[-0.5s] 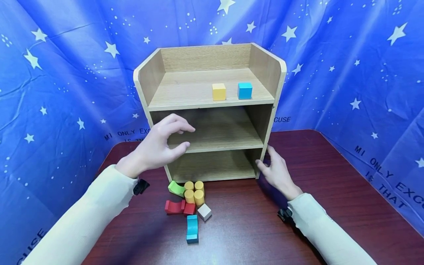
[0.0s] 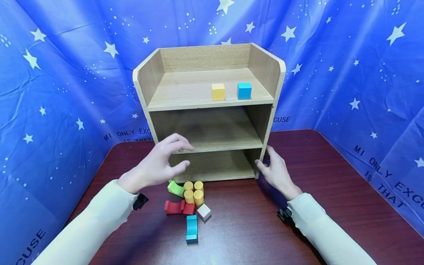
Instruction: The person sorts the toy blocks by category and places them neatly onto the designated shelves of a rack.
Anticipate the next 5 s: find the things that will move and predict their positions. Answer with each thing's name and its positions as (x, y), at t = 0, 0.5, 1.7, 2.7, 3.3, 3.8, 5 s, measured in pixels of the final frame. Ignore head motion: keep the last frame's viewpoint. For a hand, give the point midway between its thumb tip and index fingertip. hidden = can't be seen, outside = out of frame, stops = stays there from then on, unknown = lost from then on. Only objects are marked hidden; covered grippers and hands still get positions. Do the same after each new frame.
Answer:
left hand: (194, 158) (194, 173) (194, 198) (191, 208) (192, 211) (190, 214) (190, 216)

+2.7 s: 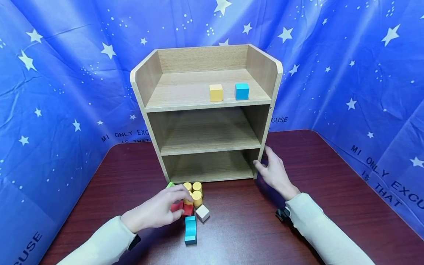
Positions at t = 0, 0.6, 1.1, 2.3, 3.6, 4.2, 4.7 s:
left hand: (190, 209) (190, 212) (189, 215) (189, 217) (186, 220) (184, 217) (182, 212)

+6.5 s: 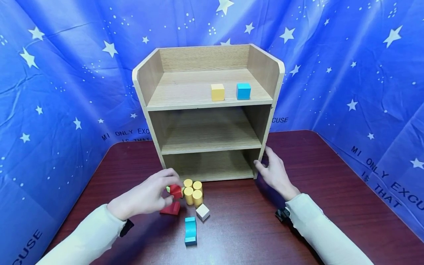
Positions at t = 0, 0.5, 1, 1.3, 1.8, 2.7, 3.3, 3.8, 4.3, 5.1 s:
red cube block: (176, 191) (175, 186) (176, 178) (175, 173) (177, 161) (182, 138) (187, 116) (189, 98) (196, 93) (197, 93)
left hand: (178, 194) (178, 190) (179, 181) (180, 175) (180, 163) (186, 138) (191, 115) (193, 95) (199, 91) (201, 90)

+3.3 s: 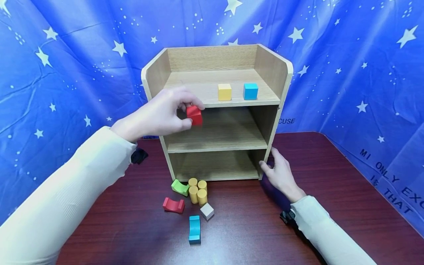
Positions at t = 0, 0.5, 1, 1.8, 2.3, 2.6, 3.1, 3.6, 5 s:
red cube block: (194, 116) (196, 98) (203, 93) stops
left hand: (198, 115) (200, 95) (206, 90) (208, 90) (207, 89) (203, 87) (196, 92) (193, 105) (187, 139)

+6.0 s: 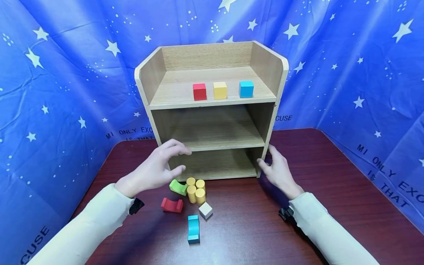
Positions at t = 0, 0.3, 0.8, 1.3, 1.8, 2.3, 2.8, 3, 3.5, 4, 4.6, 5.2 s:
left hand: (189, 162) (190, 168) (195, 177) (199, 186) (204, 194) (207, 202) (209, 207) (209, 209) (208, 213) (208, 216) (211, 219) (212, 220)

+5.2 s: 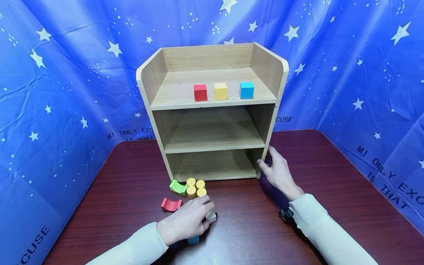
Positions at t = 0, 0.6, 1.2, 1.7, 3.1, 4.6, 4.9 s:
pale wooden cube block: (211, 216) (211, 216) (208, 213) (200, 203) (177, 169) (175, 117) (173, 108)
left hand: (212, 220) (211, 221) (211, 216) (202, 206) (182, 169) (178, 115) (177, 105)

